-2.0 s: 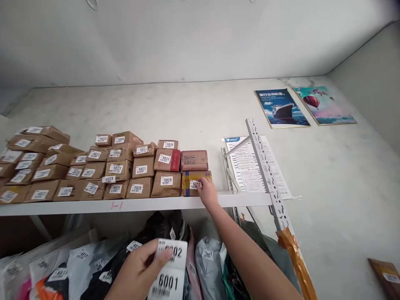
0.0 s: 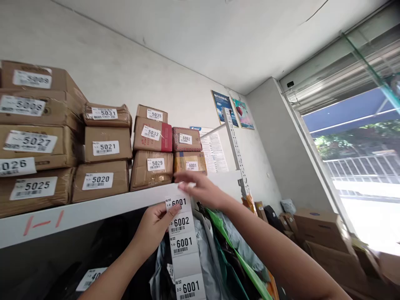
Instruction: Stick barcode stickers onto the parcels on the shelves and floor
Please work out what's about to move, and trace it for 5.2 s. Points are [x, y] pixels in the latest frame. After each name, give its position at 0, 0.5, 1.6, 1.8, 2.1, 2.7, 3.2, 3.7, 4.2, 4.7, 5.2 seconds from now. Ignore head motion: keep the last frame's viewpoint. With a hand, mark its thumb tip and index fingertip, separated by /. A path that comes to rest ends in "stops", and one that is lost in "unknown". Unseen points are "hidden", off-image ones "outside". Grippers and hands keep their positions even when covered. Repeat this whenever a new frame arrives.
strip of barcode stickers: [184, 250] outside [279, 278] [281, 278] [275, 281] [225, 263] [229, 263] [244, 261] [251, 263] [250, 258] [245, 255]
barcode sticker 6001: [177, 203] [234, 296] [276, 258] [277, 255] [270, 255] [230, 224] [229, 228] [229, 235] [231, 228] stops
barcode sticker 6002: [180, 223] outside outside outside outside [205, 254] [208, 256] [227, 286] [236, 284] [231, 263] [224, 249]
barcode sticker 6001: [183, 244] hidden hidden hidden [283, 291] [225, 251] [228, 250] [241, 259] [254, 270] [248, 255] [241, 243]
bright green mailer bag: [241, 262] [241, 262] [254, 247] [255, 245] [238, 236] [243, 224] stops
pale blue-grey mailer bag: [241, 243] [241, 243] [241, 243] [241, 243] [241, 243] [241, 243] [241, 243] [241, 243] [237, 240] [234, 235] [237, 237]
left hand: [182, 206]/[179, 221] [228, 299]/outside [231, 217]/[232, 220] [230, 219]/[232, 221] [211, 228]/[215, 233] [220, 227]/[216, 230] [216, 229]/[212, 234] [213, 235]/[219, 242] [223, 229]/[237, 233] [227, 231]/[233, 238] [238, 229]/[234, 232]
right hand: [180, 185]/[177, 175] [239, 294]/[236, 295] [274, 262]/[273, 271] [276, 262]/[271, 266] [265, 259]/[264, 270] [225, 226]/[223, 238] [229, 238]/[222, 247] [249, 261]/[243, 261] [253, 253]/[246, 259] [248, 238]/[240, 244] [242, 228]/[237, 239]

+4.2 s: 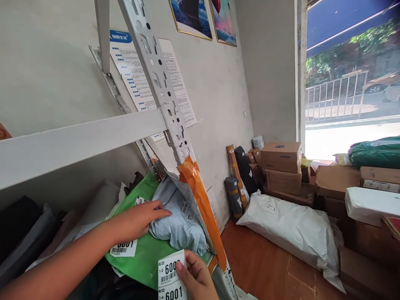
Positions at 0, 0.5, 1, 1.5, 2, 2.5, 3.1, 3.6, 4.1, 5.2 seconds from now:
strip of barcode stickers: [172, 279] [169, 275] [160, 276] [155, 277] [166, 292] outside outside hidden hidden hidden
barcode sticker 6002: [171, 268] [170, 242] [164, 227] [163, 217] [166, 217] [166, 216] [168, 210] hidden hidden hidden
barcode sticker 6001: [173, 293] [169, 268] [160, 251] [156, 237] [161, 238] [214, 249] outside hidden hidden outside
left hand: [144, 222]/[171, 216] [144, 230]/[153, 239] [162, 223]/[158, 225] [159, 212]/[158, 217] [160, 214]/[159, 217] [148, 248]/[169, 231] outside unknown
right hand: [176, 264]/[172, 262] [174, 237]/[168, 240] [165, 224]/[162, 234] [157, 225]/[162, 237] [161, 242]/[168, 255] [215, 254]/[216, 264] outside unknown

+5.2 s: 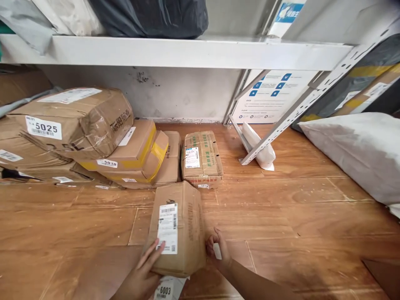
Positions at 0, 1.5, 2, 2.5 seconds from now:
strip of barcode stickers: [168, 289] hidden hidden [180, 242]
brown cardboard box with shipping label: [177, 227] hidden hidden [178, 173]

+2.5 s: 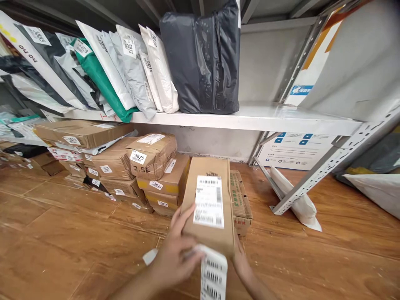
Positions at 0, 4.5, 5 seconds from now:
strip of barcode stickers: [212, 275] [137, 250] [131, 224]
brown cardboard box with shipping label: [209, 204] hidden [230, 185]
left hand: [199, 252]/[195, 255] [138, 209]/[144, 206] [158, 160]/[135, 148]

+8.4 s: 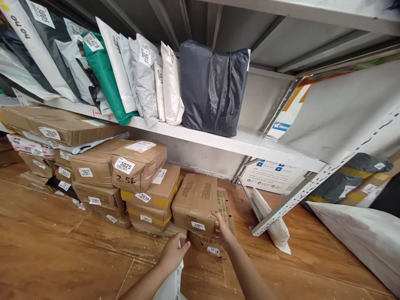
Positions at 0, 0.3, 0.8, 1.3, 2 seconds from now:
strip of barcode stickers: [170, 283] [158, 298] [161, 286] [200, 258] [165, 283]
barcode sticker 6001: [198, 225] [200, 227] [199, 225] [204, 226] [186, 226]
brown cardboard box with shipping label: [196, 203] [198, 204] [197, 202] [204, 201] [189, 199]
left hand: [186, 242]/[186, 240] [179, 252]/[180, 250] [178, 231]/[174, 224] [186, 203]/[178, 207] [186, 232]/[173, 207]
right hand: [214, 211]/[210, 215] [217, 214]/[212, 219] [215, 212]/[212, 214] [223, 217]/[214, 217] [201, 214]/[202, 207]

